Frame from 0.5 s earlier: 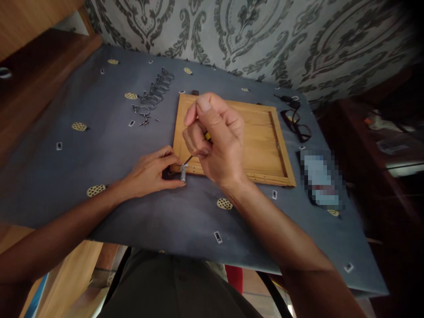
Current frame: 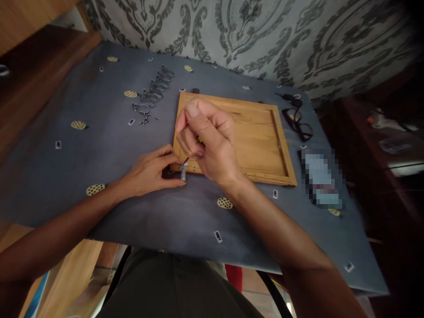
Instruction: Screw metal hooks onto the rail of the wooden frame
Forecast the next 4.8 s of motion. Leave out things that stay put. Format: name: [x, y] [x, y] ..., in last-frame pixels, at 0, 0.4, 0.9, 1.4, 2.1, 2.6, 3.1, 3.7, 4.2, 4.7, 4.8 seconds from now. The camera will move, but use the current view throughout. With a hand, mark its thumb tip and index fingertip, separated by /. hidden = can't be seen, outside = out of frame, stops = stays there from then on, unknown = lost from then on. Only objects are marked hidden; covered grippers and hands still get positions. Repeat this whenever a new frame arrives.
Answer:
yellow and black screwdriver: [197, 144] [194, 148] [235, 138] [224, 160] [253, 137] [254, 137] [256, 137] [250, 140] [244, 151] [230, 154] [229, 154]
left hand: [185, 181]/[184, 166] [184, 181]/[184, 166] [184, 182]/[182, 167] [180, 171]/[177, 159] [132, 124]/[128, 115] [144, 126]/[140, 115] [141, 128]/[135, 118] [155, 135]/[156, 136] unknown
right hand: [189, 98]/[184, 133] [179, 103]/[177, 136] [226, 80]/[217, 124] [221, 131]/[205, 154] [242, 123]/[228, 136] [243, 122]/[229, 137] [248, 120]/[232, 138] [238, 125]/[230, 140] [255, 130]/[233, 147] [235, 139]/[220, 151] [234, 139]/[219, 151]

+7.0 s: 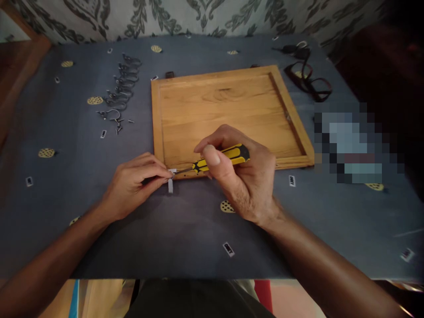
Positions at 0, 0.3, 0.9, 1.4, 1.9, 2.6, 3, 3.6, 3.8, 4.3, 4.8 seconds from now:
yellow and black screwdriver: [212, 162] [211, 162] [214, 165] [207, 170] [198, 178] [178, 184] [185, 180] [196, 178] [197, 177] [189, 174] [185, 172]
left hand: [170, 178]/[175, 177] [170, 178]/[174, 180] [168, 177]/[172, 178] [167, 178]/[171, 178] [168, 179]/[170, 178] [164, 180]/[166, 180] [164, 177]/[167, 181] [169, 176]/[171, 178] stops
right hand: [201, 147]/[199, 160] [199, 147]/[199, 160] [215, 148]/[203, 160] [209, 156]/[197, 167] [194, 169]/[189, 172] [168, 177]/[173, 178] [179, 171]/[178, 174] [192, 168]/[188, 171] [190, 168]/[188, 171] [167, 168]/[174, 172] [162, 170]/[171, 171]

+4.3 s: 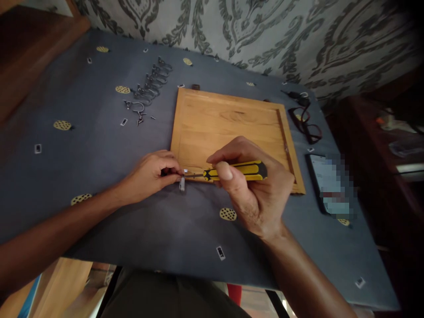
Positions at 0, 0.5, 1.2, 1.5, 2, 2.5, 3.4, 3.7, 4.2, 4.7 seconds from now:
yellow and black screwdriver: [229, 172] [226, 170] [219, 161] [220, 162] [217, 161] [213, 159] [210, 164] [208, 164] [200, 161] [200, 162]
left hand: [181, 175]/[182, 178] [181, 175]/[182, 178] [182, 175]/[183, 177] [181, 175]/[181, 178] [182, 175]/[182, 177] [179, 175]/[179, 174] [182, 190]/[180, 176] stops
right hand: [212, 163]/[209, 169] [209, 164]/[206, 168] [204, 164]/[206, 162] [200, 164]/[209, 167] [198, 164]/[207, 162] [208, 161]/[206, 160] [210, 167]/[207, 157] [209, 167]/[205, 157] [203, 163]/[208, 143] [203, 160]/[209, 155]

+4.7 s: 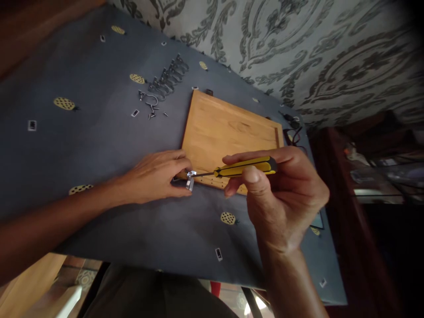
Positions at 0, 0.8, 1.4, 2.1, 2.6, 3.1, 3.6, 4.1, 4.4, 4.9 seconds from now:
yellow and black screwdriver: [237, 169] [239, 166] [251, 163] [243, 160] [242, 160] [253, 173] [257, 170] [250, 170] stops
left hand: [190, 190]/[190, 177] [190, 190]/[190, 176] [192, 190]/[188, 177] [182, 183]/[173, 173] unknown
right hand: [243, 167]/[248, 164] [259, 166]/[252, 141] [251, 167]/[251, 147] [229, 171]/[234, 156] [228, 175]/[233, 157] [246, 171]/[240, 145] [263, 171]/[254, 153] [254, 171]/[252, 160] [258, 171]/[247, 149] [250, 172]/[249, 150]

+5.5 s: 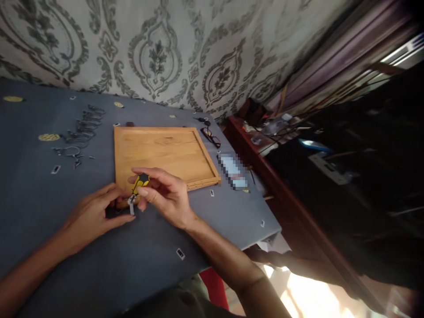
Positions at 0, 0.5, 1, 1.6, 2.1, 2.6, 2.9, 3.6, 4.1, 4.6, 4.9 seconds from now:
yellow and black screwdriver: [138, 185] [139, 189] [139, 188] [134, 184] [132, 187] [130, 189] [128, 193] [129, 197] [127, 197] [120, 205] [110, 208]
right hand: [136, 195]/[131, 171] [130, 200]/[127, 176] [128, 200]/[132, 183] [131, 188]/[133, 177] [130, 191]/[127, 179] [130, 191]/[125, 179] [124, 198]/[129, 192] [123, 201]/[131, 196] [121, 200]/[124, 195] [119, 210]/[110, 203] [105, 218]/[98, 209]

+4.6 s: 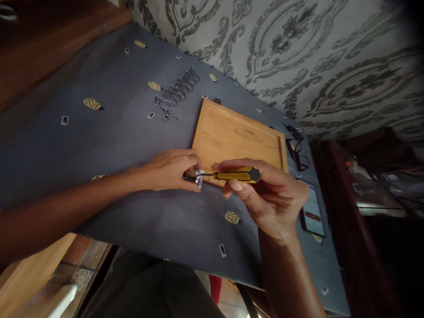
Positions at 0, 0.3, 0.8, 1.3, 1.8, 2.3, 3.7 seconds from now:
yellow and black screwdriver: [233, 175] [221, 171] [231, 168] [236, 165] [242, 158] [257, 163] [251, 165]
left hand: [199, 188]/[196, 173] [201, 188]/[199, 173] [198, 187]/[199, 172] [197, 188]/[198, 173] [201, 188]/[196, 173] [203, 188]/[197, 173] [252, 154]/[263, 144]
right hand: [225, 178]/[221, 166] [211, 178]/[206, 166] [223, 173]/[221, 166] [227, 167]/[235, 164] [232, 166]/[237, 158] [249, 169]/[243, 157] [204, 205]/[197, 197]

